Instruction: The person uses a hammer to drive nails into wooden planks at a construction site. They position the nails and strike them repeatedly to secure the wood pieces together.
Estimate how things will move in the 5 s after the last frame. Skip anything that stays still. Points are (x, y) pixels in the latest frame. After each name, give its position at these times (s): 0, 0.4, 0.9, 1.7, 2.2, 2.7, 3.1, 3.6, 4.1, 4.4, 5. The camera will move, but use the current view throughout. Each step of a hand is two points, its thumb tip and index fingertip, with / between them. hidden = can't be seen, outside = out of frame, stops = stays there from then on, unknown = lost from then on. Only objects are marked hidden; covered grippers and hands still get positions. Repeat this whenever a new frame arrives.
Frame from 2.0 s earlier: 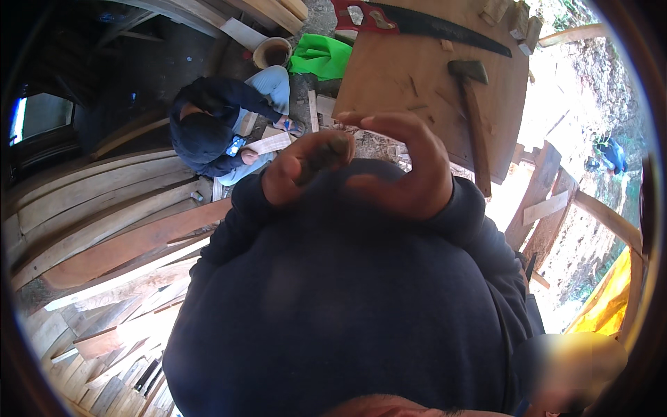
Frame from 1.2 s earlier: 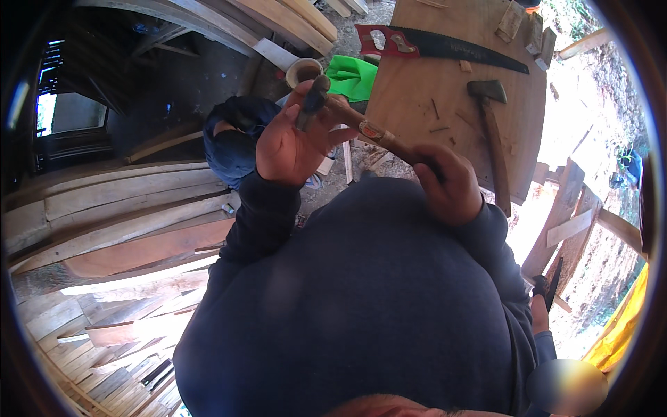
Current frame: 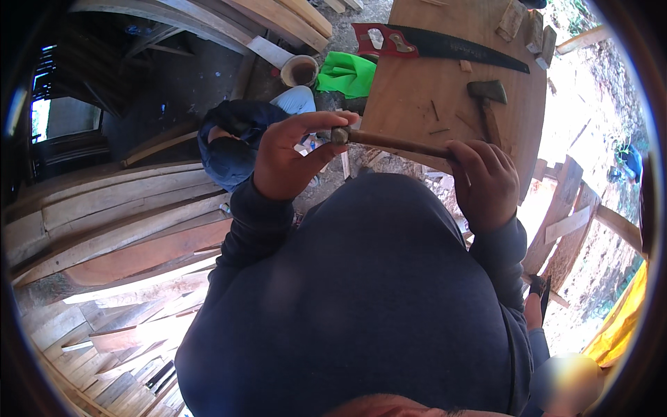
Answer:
small hammer with wooden handle: (396, 144) (374, 146) (361, 154) (378, 179) (396, 189) (414, 182) (428, 209) (434, 256) (440, 250) (442, 250) (422, 269)
hatchet with wooden handle: (491, 129) (491, 129) (498, 140) (436, 117) (443, 132) (486, 265) (406, 338) (364, 401) (325, 400) (298, 396) (308, 402)
left hand: (342, 147)/(344, 120) (338, 136)/(336, 122) (320, 138)/(318, 136) (344, 159)/(341, 153) (362, 175)/(357, 169) (408, 152)/(408, 145) (440, 182)/(443, 175) (453, 245)/(458, 241) (454, 246)/(460, 245) (454, 250)/(460, 251) (427, 270)/(435, 271)
right hand: (454, 158)/(455, 147) (418, 177)/(419, 164) (490, 153)/(504, 142) (445, 127)/(444, 119) (444, 136)/(443, 128) (453, 260)/(464, 256) (389, 306)/(392, 308) (353, 374)/(356, 376) (314, 378)/(317, 378) (289, 373)/(290, 373) (299, 378)/(304, 376)

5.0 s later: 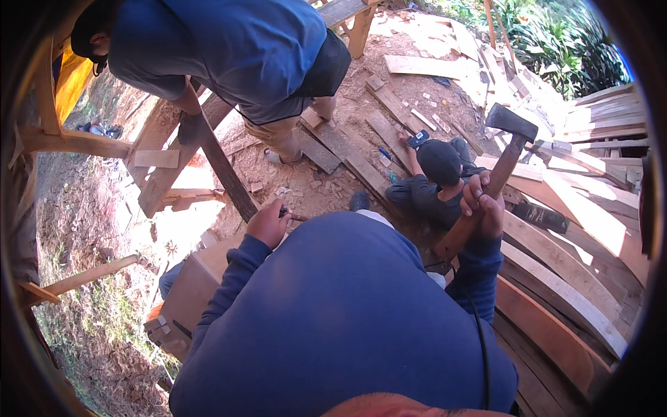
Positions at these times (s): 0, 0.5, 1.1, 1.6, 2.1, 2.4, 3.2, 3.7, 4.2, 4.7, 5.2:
small hammer with wooden handle: (296, 217) (293, 208) (304, 221) (321, 177) (341, 127) (368, 96) hidden hidden (419, 18) outside outside
hatchet with wooden handle: (493, 182) (460, 127) (467, 129) (499, 171) (503, 220) (510, 232) (518, 184) (526, 110) (536, 50) (531, 9) outside
left hand: (291, 215)/(285, 207) (297, 217)/(289, 213) (297, 226)/(288, 222) (312, 176)/(307, 171) (340, 130)/(337, 124) (362, 90)/(358, 82) (373, 63)/(372, 62) (380, 70)/(379, 71) (412, 11)/(408, 8) outside outside
right hand: (485, 196)/(483, 179) (452, 132)/(448, 117) (466, 143)/(459, 132) (493, 180)/(490, 168) (488, 232)/(491, 222) (493, 245)/(495, 235) (499, 188)/(503, 187) (506, 108)/(513, 115) (527, 49)/(530, 53) (528, 13)/(527, 12) outside

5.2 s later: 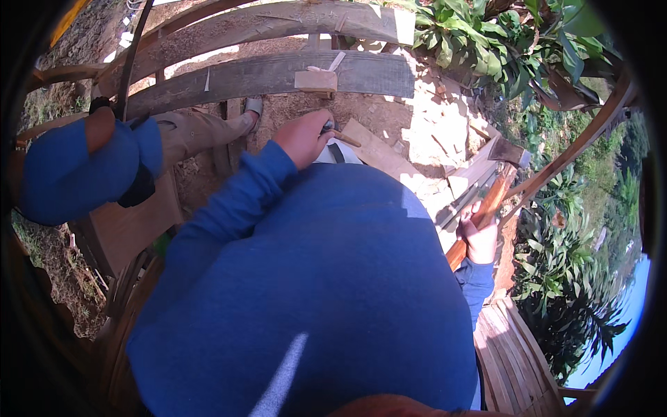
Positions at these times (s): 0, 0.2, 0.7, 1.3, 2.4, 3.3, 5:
small hammer with wooden handle: (341, 136) (299, 121) (264, 116) (294, 145) (285, 140) (286, 175) (338, 74)
hatchet with wooden handle: (487, 206) (464, 164) (422, 86) (359, 54) (321, 58) (251, 61) (350, 47)
small rectangular wooden block: (316, 81) (316, 81) (316, 81) (316, 81) (314, 82) (257, 76) (252, 75)
left hand: (331, 136)/(327, 127) (287, 122)/(282, 116) (254, 118)/(249, 117) (285, 156)/(278, 158) (280, 151)/(273, 155) (282, 190)/(277, 194) (317, 70)/(315, 77)
right hand: (465, 222)/(473, 210) (445, 184)/(450, 173) (413, 105)/(417, 102) (368, 66)/(369, 57) (327, 85)/(337, 62) (258, 73)/(264, 55) (357, 70)/(363, 62)

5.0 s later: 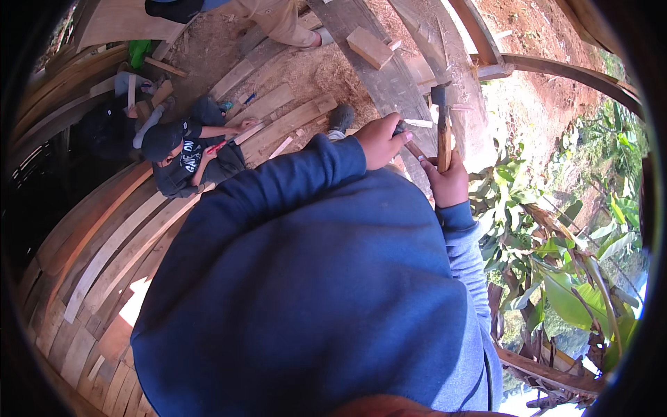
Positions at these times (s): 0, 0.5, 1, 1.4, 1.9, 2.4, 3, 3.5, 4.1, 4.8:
small hammer with wooden handle: (414, 149) (441, 178) (447, 191) (449, 178) (444, 177) (446, 182) (448, 190) (449, 176) (447, 192) (417, 117)
hatchet with wooden handle: (444, 146) (465, 188) (475, 191) (477, 176) (471, 168) (476, 171) (477, 177) (485, 170) (482, 171) (469, 187)
left hand: (411, 135)/(401, 129) (388, 114)/(386, 115) (437, 165)/(446, 155) (448, 182)/(457, 169) (439, 175)/(446, 160) (439, 180)/(446, 165) (441, 197)/(454, 179) (436, 167)/(448, 150) (442, 208)/(463, 192) (414, 126)/(424, 117)
right hand: (424, 163)/(434, 162) (445, 191)/(450, 193) (447, 200)/(457, 193) (448, 191)/(457, 179) (446, 195)/(454, 177) (451, 201)/(460, 181) (451, 206)/(460, 180) (456, 195)/(467, 178) (449, 205)/(453, 184) (453, 200)/(455, 194)

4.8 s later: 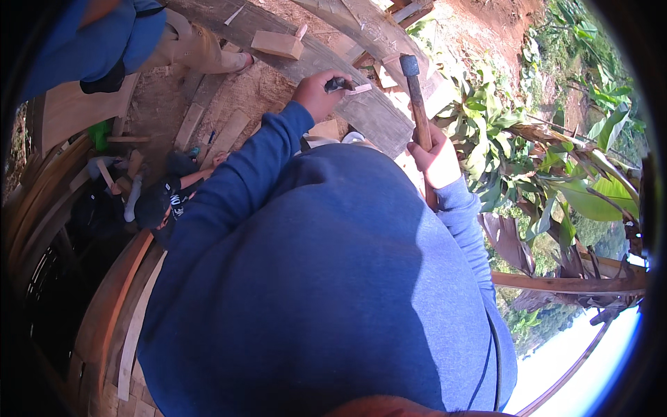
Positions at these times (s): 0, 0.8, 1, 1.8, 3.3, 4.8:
small hammer with wooden handle: (342, 84) (333, 88) (335, 87) (360, 109) (333, 88) (335, 85)
hatchet with wooden handle: (422, 125) (403, 113) (392, 113) (410, 91) (392, 92) (386, 112)
left hand: (344, 94)/(349, 81) (338, 89)/(338, 82) (337, 89)/(339, 81) (366, 117)/(364, 113) (340, 89)/(341, 86) (334, 89)/(334, 86)
right hand: (410, 145)/(412, 139) (393, 128)/(402, 115) (385, 127)/(395, 113) (389, 103)/(400, 91) (380, 106)/(391, 96) (377, 124)/(386, 113)

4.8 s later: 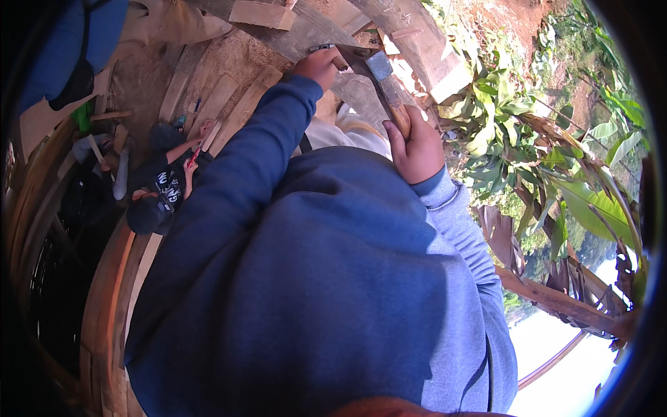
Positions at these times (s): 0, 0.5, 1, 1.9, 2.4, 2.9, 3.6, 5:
small hammer with wooden handle: (335, 58) (334, 58) (330, 59) (331, 57) (327, 78) (328, 67) (334, 64) (331, 59)
hatchet with wooden handle: (396, 107) (392, 107) (384, 102) (389, 102) (477, 110) (410, 113) (389, 92) (398, 89)
right hand: (385, 121)/(396, 107) (382, 122)/(395, 106) (381, 121)/(391, 104) (382, 122)/(395, 109) (448, 102)/(450, 107) (393, 122)/(404, 107) (374, 102)/(387, 86) (377, 99)/(390, 81)

